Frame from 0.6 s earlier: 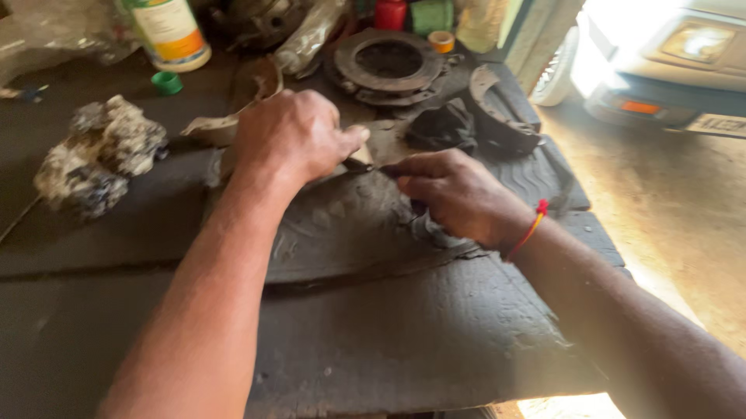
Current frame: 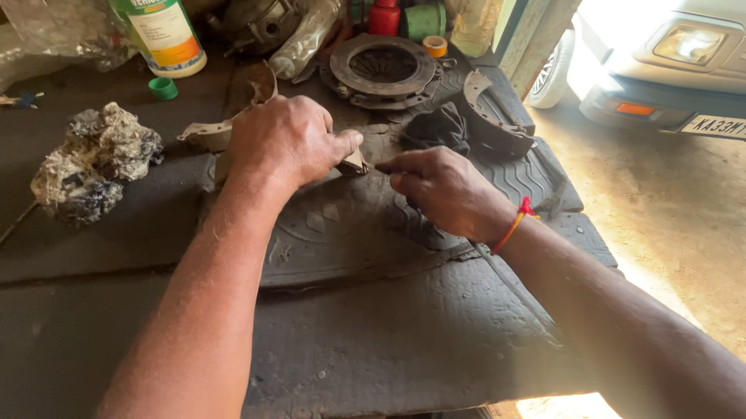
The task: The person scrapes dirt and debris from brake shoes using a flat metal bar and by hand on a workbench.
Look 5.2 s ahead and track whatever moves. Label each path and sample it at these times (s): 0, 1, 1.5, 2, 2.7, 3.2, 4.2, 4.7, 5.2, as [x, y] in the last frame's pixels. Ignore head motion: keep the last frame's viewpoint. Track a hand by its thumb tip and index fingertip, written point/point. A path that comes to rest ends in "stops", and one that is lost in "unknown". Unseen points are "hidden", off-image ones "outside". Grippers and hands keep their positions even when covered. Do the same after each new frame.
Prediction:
curved brake shoe with tan lining: [351, 162] [346, 162] [346, 161] [340, 163] [345, 165] [353, 163] [349, 144] [340, 135] [314, 52]
flat metal bar: [480, 250] [472, 249] [471, 254] [463, 249] [465, 260] [482, 274] [488, 266] [480, 260] [487, 267]
left hand: [354, 141]/[322, 145] [354, 141]/[318, 149] [352, 138]/[320, 147] [356, 141]/[319, 145] [355, 141]/[323, 149] [355, 141]/[323, 146] [356, 119]/[322, 132] [344, 104]/[316, 128] [289, 47]/[302, 81]
right hand: [385, 176]/[374, 162] [384, 184]/[374, 168] [381, 178]/[373, 162] [385, 181]/[374, 164] [385, 184]/[374, 165] [384, 190]/[370, 167] [409, 186]/[400, 166] stops

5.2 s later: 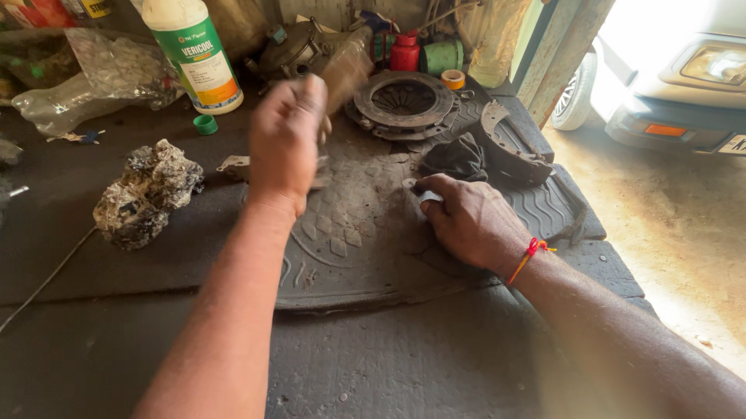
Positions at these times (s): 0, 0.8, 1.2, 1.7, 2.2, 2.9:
curved brake shoe with tan lining: [336, 84] [355, 193] [364, 182] stops
flat metal bar: [504, 285] [503, 274] [510, 276] [497, 281] [499, 284] [490, 278]
left hand: [314, 82]/[325, 110] [377, 148]/[345, 164] [373, 131]/[337, 162] [360, 133]/[337, 157] [357, 136]/[335, 164] [353, 135]/[334, 154]
right hand: [425, 204]/[419, 185] [428, 197]/[426, 175] [424, 201]/[415, 178] [410, 206]/[402, 192] [407, 205]/[399, 193] [405, 206]/[397, 196]

